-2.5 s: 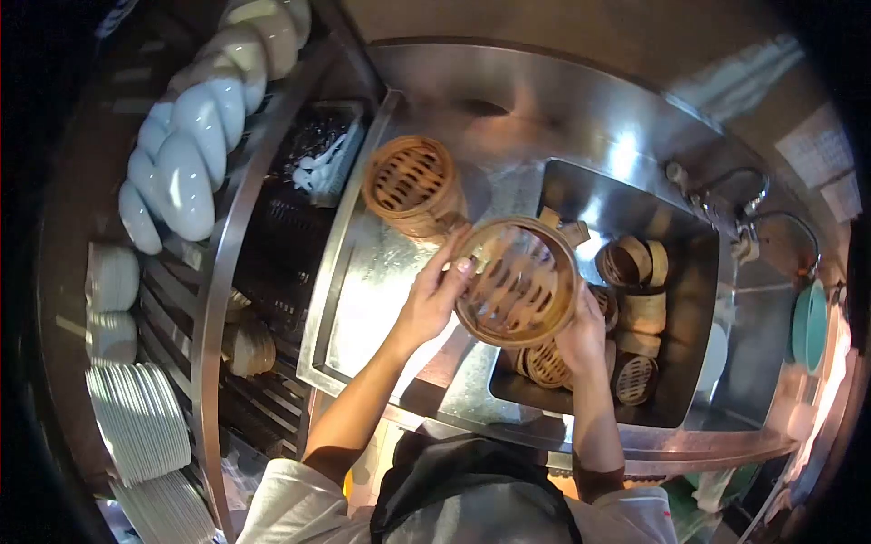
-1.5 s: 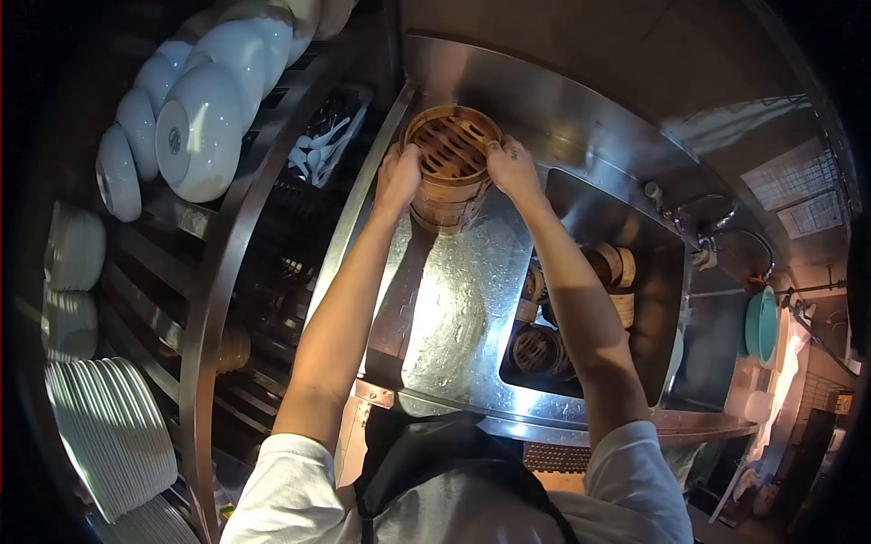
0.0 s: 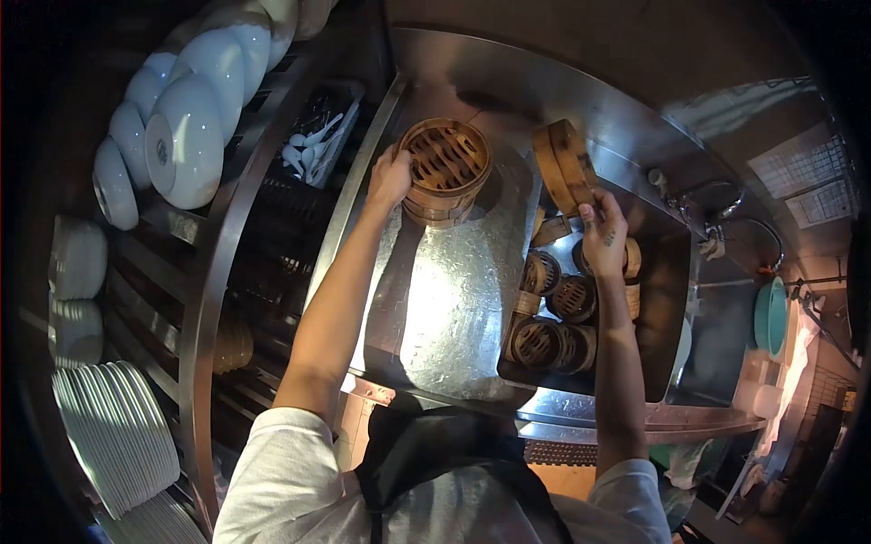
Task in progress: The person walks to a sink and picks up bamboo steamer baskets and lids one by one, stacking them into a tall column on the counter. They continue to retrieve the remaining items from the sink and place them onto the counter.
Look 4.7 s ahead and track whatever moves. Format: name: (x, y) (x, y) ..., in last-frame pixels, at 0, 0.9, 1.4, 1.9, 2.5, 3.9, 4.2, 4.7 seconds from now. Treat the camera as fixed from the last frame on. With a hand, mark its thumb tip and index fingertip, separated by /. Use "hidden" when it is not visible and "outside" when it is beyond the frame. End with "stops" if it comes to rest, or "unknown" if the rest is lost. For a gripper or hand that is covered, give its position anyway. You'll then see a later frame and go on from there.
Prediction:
bamboo steamer basket: (563, 167) (520, 144) (526, 143) stops
dark bamboo steamer basket: (551, 231) (551, 231) (551, 231) (574, 249) (485, 202) (437, 131) stops
left hand: (402, 151)/(403, 143) (398, 160)/(402, 151) (333, 297)/(330, 280) (433, 317)/(426, 292) (441, 230)/(410, 173) (399, 136)/(393, 101) (399, 136)/(394, 101) (398, 138)/(392, 109)
right hand: (581, 201)/(588, 192) (516, 173)/(520, 162) (568, 236)/(564, 244) (581, 262)/(579, 256) (532, 280)/(545, 242) (479, 133)/(478, 119) (478, 135)/(482, 122) (475, 133)/(476, 119)

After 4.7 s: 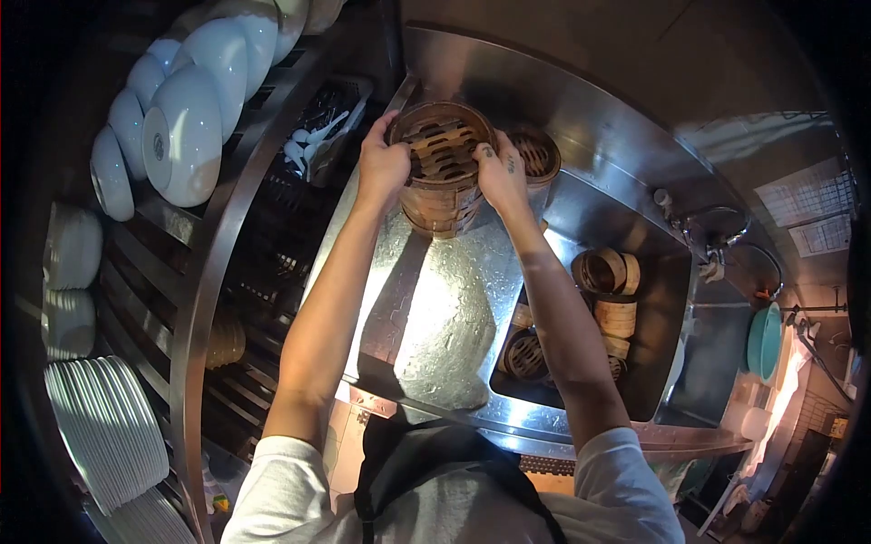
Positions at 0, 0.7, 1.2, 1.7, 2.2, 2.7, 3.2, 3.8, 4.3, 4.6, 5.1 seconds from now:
dark bamboo steamer basket: (441, 144) (443, 146) (437, 145) (441, 147) (441, 161) (477, 330) (553, 247) (536, 141) stops
light bamboo steamer basket: (537, 233) (537, 233) (537, 233) (537, 233) (537, 233) (537, 233) (579, 246) (608, 340) (631, 289) (549, 223) (504, 240)
left hand: (404, 145)/(400, 114) (406, 146)/(405, 115) (400, 157)/(403, 142) (400, 152)/(399, 130) (374, 161)/(363, 131) (446, 330)/(449, 293) (534, 222)/(521, 203) (529, 112)/(517, 108) (602, 143)/(575, 130) (579, 267)/(534, 174) (458, 208)/(467, 178)
right hand: (485, 146)/(486, 131) (484, 150)/(485, 135) (481, 149)/(476, 130) (480, 147)/(481, 128) (493, 170)/(513, 129) (538, 244)/(545, 248) (582, 266)/(582, 259) (607, 363)/(607, 356) (631, 328)/(629, 311) (533, 305)/(548, 276) (595, 281)/(582, 249)

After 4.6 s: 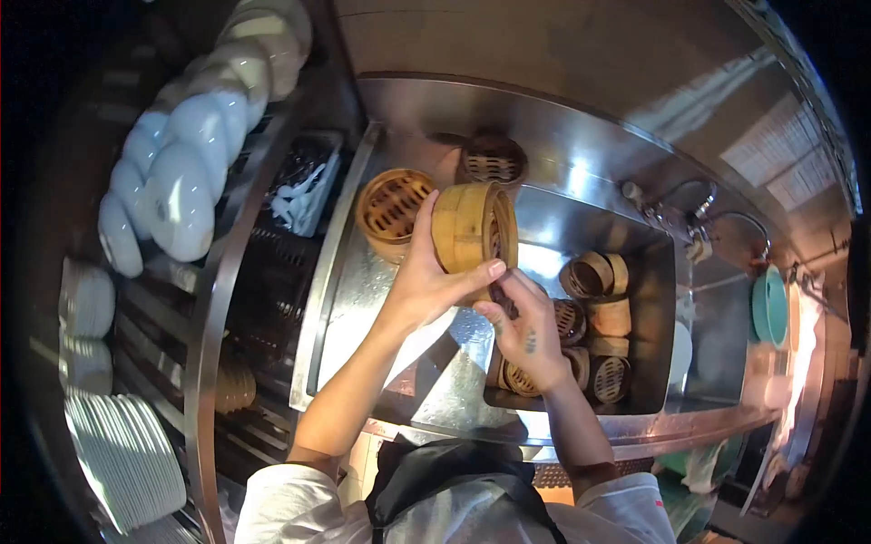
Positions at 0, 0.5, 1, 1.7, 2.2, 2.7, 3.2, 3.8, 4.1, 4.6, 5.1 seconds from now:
light bamboo steamer basket: (474, 230) (441, 253) (438, 256) (392, 189) (397, 190) (397, 197) stops
left hand: (500, 261)/(456, 192) (391, 232)/(406, 207) (375, 215)/(414, 208) (358, 191)/(364, 170) (362, 195)/(372, 187) (326, 268)/(324, 243) (607, 527)/(624, 496) (634, 511)/(638, 482) (613, 473)/(611, 445) (598, 392)/(593, 369) (644, 385)/(640, 361)
right hand: (477, 305)/(489, 279) (535, 275)/(526, 250) (520, 259)/(503, 241) (423, 189)/(443, 183) (425, 200)/(439, 191) (485, 349)/(495, 322) outside/(601, 512) (641, 541)/(629, 532) (635, 523)/(624, 513) (643, 474)/(635, 461) (681, 396)/(680, 388)

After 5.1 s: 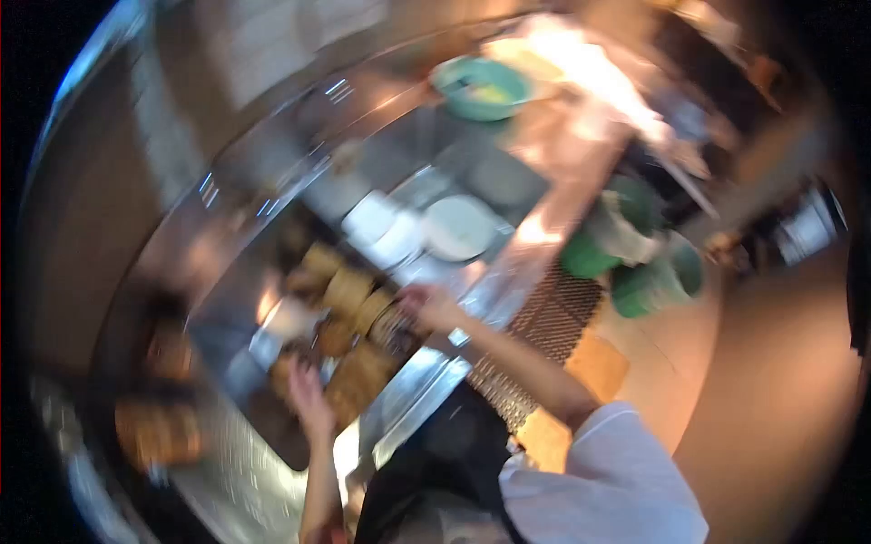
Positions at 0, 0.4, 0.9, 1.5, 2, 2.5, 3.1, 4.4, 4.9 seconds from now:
light bamboo steamer basket: (348, 292) (348, 292) (344, 296) (247, 394) (162, 445) (115, 430) (122, 427) (121, 435) (121, 435)
bamboo steamer basket: hidden hidden hidden (343, 290) (343, 290) hidden hidden (347, 287) (193, 417)
left hand: (312, 371)/(295, 356) (310, 471)/(282, 470) outside (213, 411)/(211, 389) (163, 481)/(157, 470) (107, 450)/(111, 441) (118, 448)/(125, 446) (252, 521)/(235, 520) (177, 448)/(184, 427)
right hand: (403, 304)/(400, 297) (347, 310)/(347, 291) (341, 297)/(335, 283) (276, 376)/(265, 376) (175, 438)/(173, 418) (99, 405)/(104, 388) (103, 411)/(110, 395) (325, 293)/(332, 295) (227, 452)/(226, 440)

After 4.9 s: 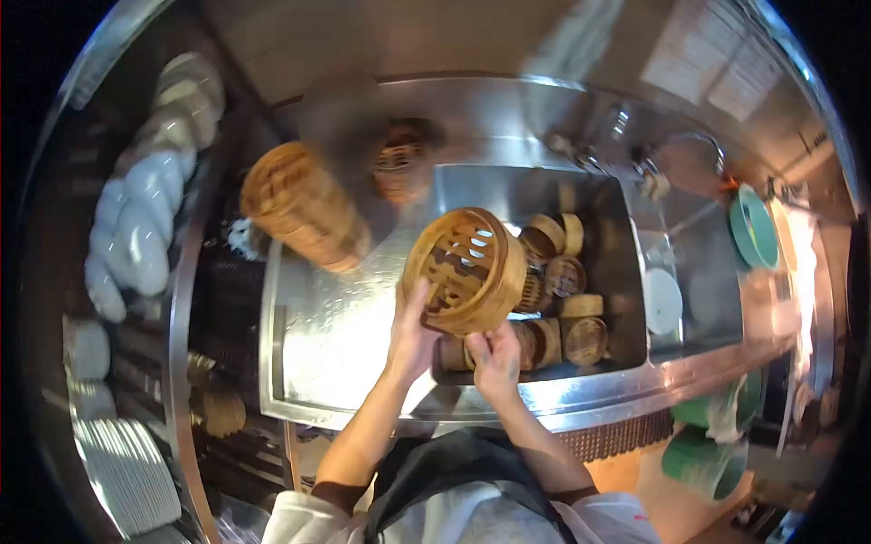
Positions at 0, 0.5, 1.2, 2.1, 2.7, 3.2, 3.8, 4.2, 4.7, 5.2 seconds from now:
bamboo steamer basket: (464, 269) (246, 153) (263, 164) (267, 172) stops
bamboo steamer basket: (581, 306) (581, 306) (581, 306) (573, 307) (534, 329) (354, 305) (227, 153) (245, 152) stops
left hand: (418, 282)/(422, 263) (213, 155)/(225, 147) (234, 164)/(246, 166) (376, 384)/(372, 369) (512, 305)/(512, 291) (338, 325)/(296, 274) (160, 173)/(188, 149) (202, 164)/(223, 155) (184, 174)/(209, 156) (322, 401)/(318, 391)
right hand: (471, 333)/(471, 319) (263, 132)/(284, 101) (276, 143)/(299, 131) (579, 324)/(583, 298) (554, 376)/(555, 349) (455, 305)/(453, 274) (252, 81)/(258, 89) (248, 103)/(259, 103) (355, 110)/(364, 107) (542, 305)/(559, 303)

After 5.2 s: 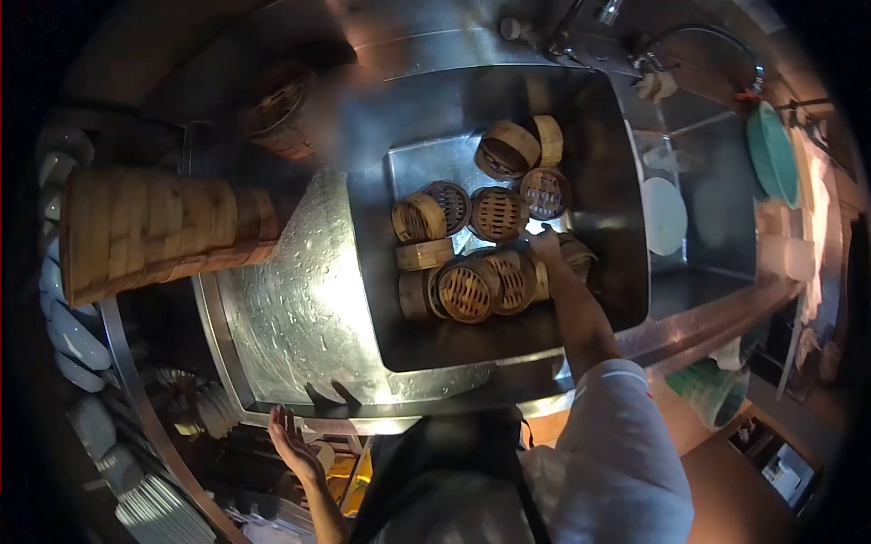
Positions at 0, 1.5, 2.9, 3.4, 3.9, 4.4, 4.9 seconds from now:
bamboo steamer basket: (498, 214) (79, 189) (49, 244) stops
bamboo steamer basket: (544, 193) (544, 193) (544, 193) (531, 201) (457, 290) (408, 399) (410, 403)
left hand: (275, 428)/(273, 408) (33, 264)/(38, 225) (237, 418)/(242, 392) (327, 390)/(322, 372) (445, 273)/(427, 231) (375, 384)/(378, 324) (354, 397)/(380, 322)

